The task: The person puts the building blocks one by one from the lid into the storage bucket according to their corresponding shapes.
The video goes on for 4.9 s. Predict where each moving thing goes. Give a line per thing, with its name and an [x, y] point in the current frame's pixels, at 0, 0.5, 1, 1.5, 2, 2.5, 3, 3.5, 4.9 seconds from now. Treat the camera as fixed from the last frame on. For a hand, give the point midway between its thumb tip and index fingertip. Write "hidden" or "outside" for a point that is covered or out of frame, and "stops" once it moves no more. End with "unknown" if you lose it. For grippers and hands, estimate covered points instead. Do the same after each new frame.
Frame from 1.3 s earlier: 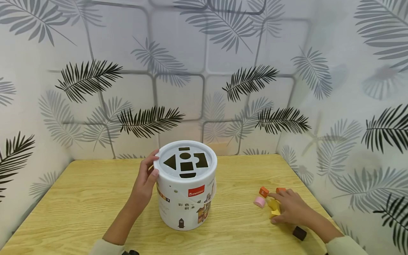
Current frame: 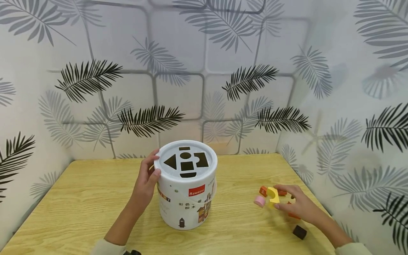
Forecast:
yellow arch block: [273, 197] [258, 178] [238, 159] [218, 152] [205, 153] [202, 157] hidden hidden hidden
right hand: [270, 189] [256, 172] [237, 156] [218, 148] [205, 149] [203, 153] [212, 149] [242, 160] [274, 181]

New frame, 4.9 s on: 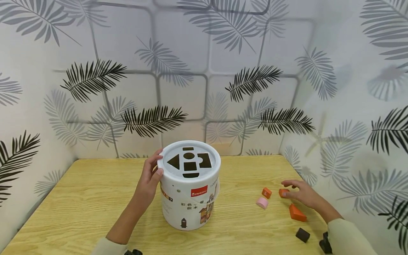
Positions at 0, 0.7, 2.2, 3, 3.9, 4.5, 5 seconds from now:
orange cylinder block: [284, 193] [284, 193] [260, 179] [231, 158] [191, 151] hidden hidden
right hand: [276, 183] [275, 189] [257, 173] [231, 155] [194, 148] [196, 149] [228, 152]

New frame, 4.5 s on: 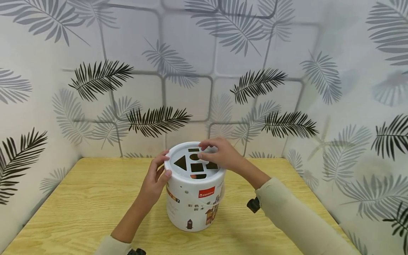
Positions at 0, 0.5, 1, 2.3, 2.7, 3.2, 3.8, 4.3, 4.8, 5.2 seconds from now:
small orange printed rectangular block: [270, 196] [270, 196] [270, 196] [270, 195] [269, 195] [267, 189] [251, 158] [218, 145] [200, 145] [198, 145]
right hand: [201, 150] [232, 154] [254, 173] [267, 190] [266, 189] [265, 183] [250, 155] [220, 143] [203, 143] [201, 143]

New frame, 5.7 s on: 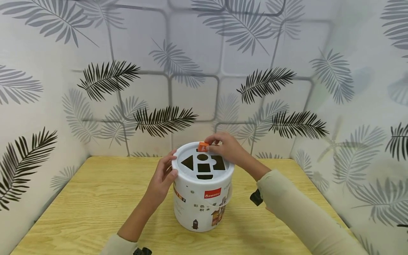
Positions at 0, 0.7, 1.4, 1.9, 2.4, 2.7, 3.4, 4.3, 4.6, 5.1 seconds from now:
pink semicircle block: [272, 207] [272, 207] [272, 207] [272, 207] [270, 207] [270, 206] [267, 205] [262, 173] [252, 165] [225, 163]
right hand: [207, 145] [235, 152] [265, 186] [268, 195] [268, 199] [266, 198] [263, 197] [258, 169] [249, 162] [225, 159]

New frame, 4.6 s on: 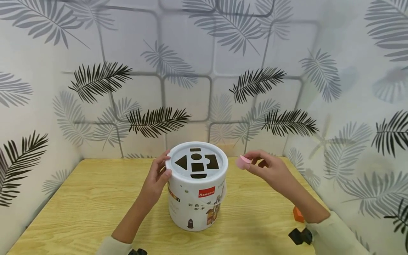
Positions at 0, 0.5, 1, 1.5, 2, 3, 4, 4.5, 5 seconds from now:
pink semicircle block: [244, 163] [217, 161] [199, 170] [198, 173] hidden hidden hidden hidden hidden
right hand: [242, 160] [218, 158] [202, 166] [200, 169] [223, 162] [286, 194] [291, 204] [293, 206] [288, 200]

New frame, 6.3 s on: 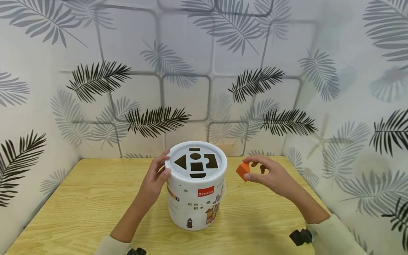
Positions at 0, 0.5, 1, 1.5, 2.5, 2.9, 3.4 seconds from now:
orange triangle block: [244, 171] [214, 155] [191, 155] [183, 158] hidden hidden hidden
right hand: [242, 165] [215, 152] [193, 153] [186, 155] [218, 156] [248, 171] [274, 198]

